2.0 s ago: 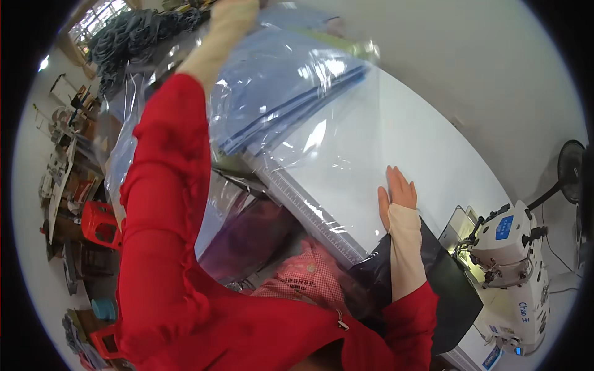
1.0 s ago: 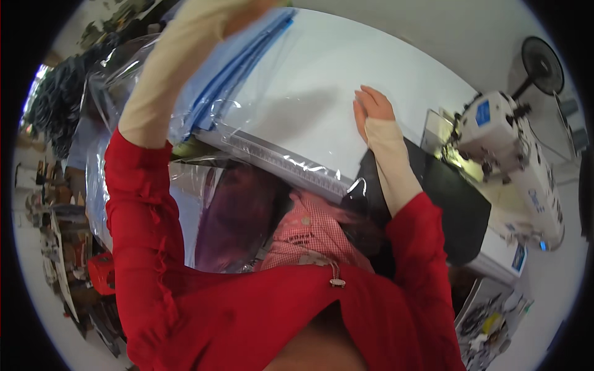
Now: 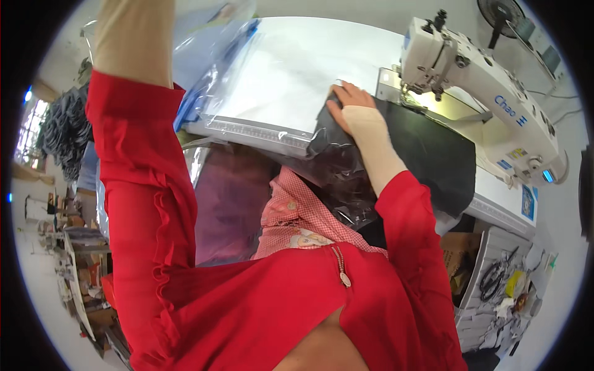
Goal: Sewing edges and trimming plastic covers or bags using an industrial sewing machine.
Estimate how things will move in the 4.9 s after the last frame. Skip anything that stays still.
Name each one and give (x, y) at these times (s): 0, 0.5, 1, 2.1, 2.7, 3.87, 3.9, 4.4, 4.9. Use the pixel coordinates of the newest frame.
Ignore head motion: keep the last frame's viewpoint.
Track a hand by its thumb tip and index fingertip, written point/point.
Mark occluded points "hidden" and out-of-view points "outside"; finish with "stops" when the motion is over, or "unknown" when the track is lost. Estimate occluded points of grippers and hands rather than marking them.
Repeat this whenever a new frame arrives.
clear plastic sheet: (265, 107) (265, 105) (278, 137) (292, 144) (308, 147) (314, 159) (314, 158) (316, 160) (320, 156)
left hand: outside (115, 129)/(132, 109) (253, 174)/(257, 178) (232, 132)/(231, 109) (323, 130)/(315, 96) (310, 161)/(335, 111) (308, 160)/(334, 112) (305, 160)/(332, 116) (304, 165)/(329, 118)
right hand: (330, 104)/(335, 86) (333, 102)/(339, 85) (336, 102)/(342, 88) (384, 141)/(380, 139) (392, 162)/(388, 164) (383, 190)/(386, 187) (383, 191)/(386, 187) (377, 205)/(376, 196) (368, 209)/(370, 207)

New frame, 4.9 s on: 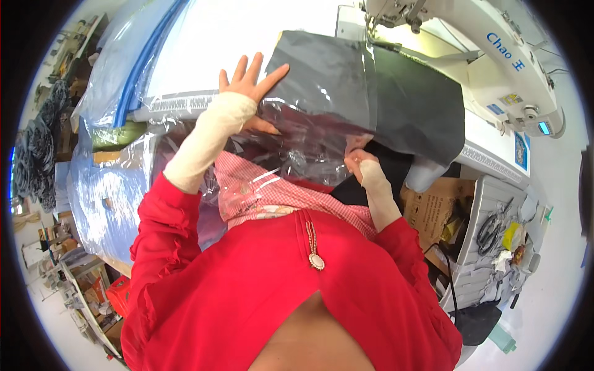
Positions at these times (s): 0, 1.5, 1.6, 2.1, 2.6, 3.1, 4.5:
clear plastic sheet: (283, 111) (307, 107) (308, 108) (306, 119) (302, 114) (302, 119) (311, 118)
left hand: (265, 125)/(285, 68) (356, 63)/(353, 40) (356, 66)/(354, 45) (363, 70)/(359, 69) (352, 49)/(338, 39) (347, 55)/(348, 42) (369, 57)/(356, 58)
right hand: (346, 161)/(348, 159) (331, 185)/(330, 180) (329, 187)/(329, 183) (327, 193)/(327, 191) (329, 179)/(325, 179) (329, 182)/(326, 185) (349, 160)/(361, 144)

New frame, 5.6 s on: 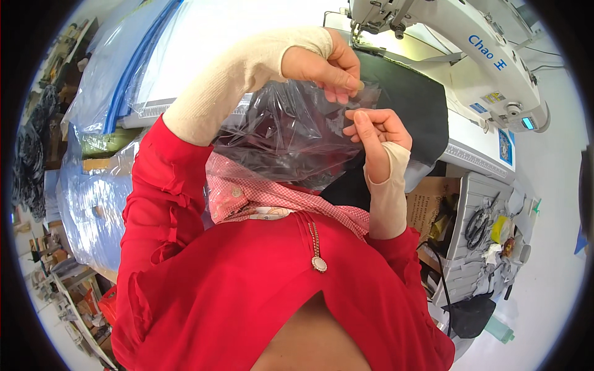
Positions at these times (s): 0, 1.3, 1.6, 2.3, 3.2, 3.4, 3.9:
clear plastic sheet: (292, 125) (251, 83) (243, 90) (252, 93) (290, 125) stops
right hand: (359, 114)/(359, 115) (342, 138)/(346, 136) (325, 150)/(324, 144) (323, 158)/(332, 150) (307, 216)/(306, 216) (307, 212)/(307, 213) (311, 210)/(311, 211)

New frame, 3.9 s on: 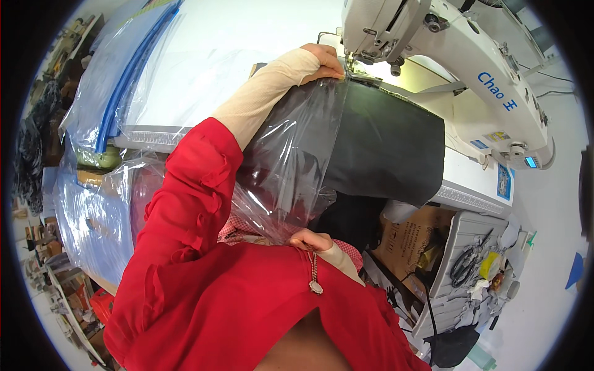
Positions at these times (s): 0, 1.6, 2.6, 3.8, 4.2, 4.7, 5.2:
clear plastic sheet: (278, 158) (286, 156) (258, 158) (222, 205) (242, 202) (248, 238) (247, 243)
left hand: (338, 76)/(340, 74) (338, 71)/(341, 68) (250, 91)/(250, 78) (173, 186)/(179, 170) (185, 210)/(190, 209) (170, 245)/(173, 240) (168, 270)/(169, 266)
right hand: (292, 245)/(293, 245) (311, 237)/(308, 241) (309, 224)/(309, 219) (332, 257)/(332, 254) (316, 278)/(316, 265) (308, 300)/(307, 297) (324, 297)/(330, 277)

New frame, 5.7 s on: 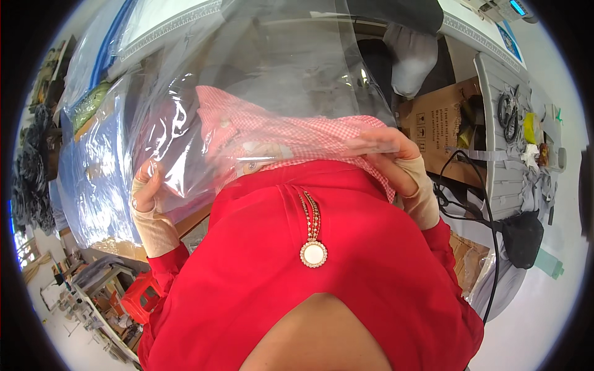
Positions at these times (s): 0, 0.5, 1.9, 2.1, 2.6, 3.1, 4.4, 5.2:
clear plastic sheet: (255, 93) (254, 91) (255, 101) (255, 98) (246, 88) (227, 73) (243, 33) (259, 40)
left hand: (155, 174)/(157, 160) (158, 230)/(147, 167) (158, 191)/(164, 198) (160, 192)/(161, 194) (159, 190)/(151, 190) (103, 185)/(80, 176) (152, 127)/(141, 111) (174, 98)/(185, 88)
right hand: (374, 158)/(366, 130) (360, 164)/(357, 153) (380, 170)/(370, 155) (377, 174)/(363, 164) (368, 181)/(351, 175) (365, 181)/(348, 169) (363, 101)/(360, 89) (330, 80)/(319, 85)

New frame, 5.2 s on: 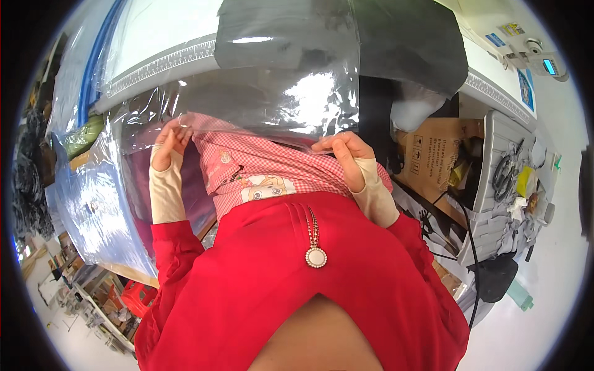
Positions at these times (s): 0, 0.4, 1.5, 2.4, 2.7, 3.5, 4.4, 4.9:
clear plastic sheet: (260, 79) (268, 101) (238, 75) (239, 25) (242, 13) (249, 7) outside outside
left hand: (170, 133)/(181, 119) (158, 158)/(167, 145) (138, 143)/(139, 141) (144, 65)/(145, 67) (158, 20)/(158, 24) outside/(167, 5) (142, 25)/outside unknown
right hand: (334, 144)/(322, 146) (351, 158)/(342, 159) (361, 133)/(358, 130) (358, 48)/(355, 41) (347, 2)/outside outside (344, 2)/outside (232, 23)/outside

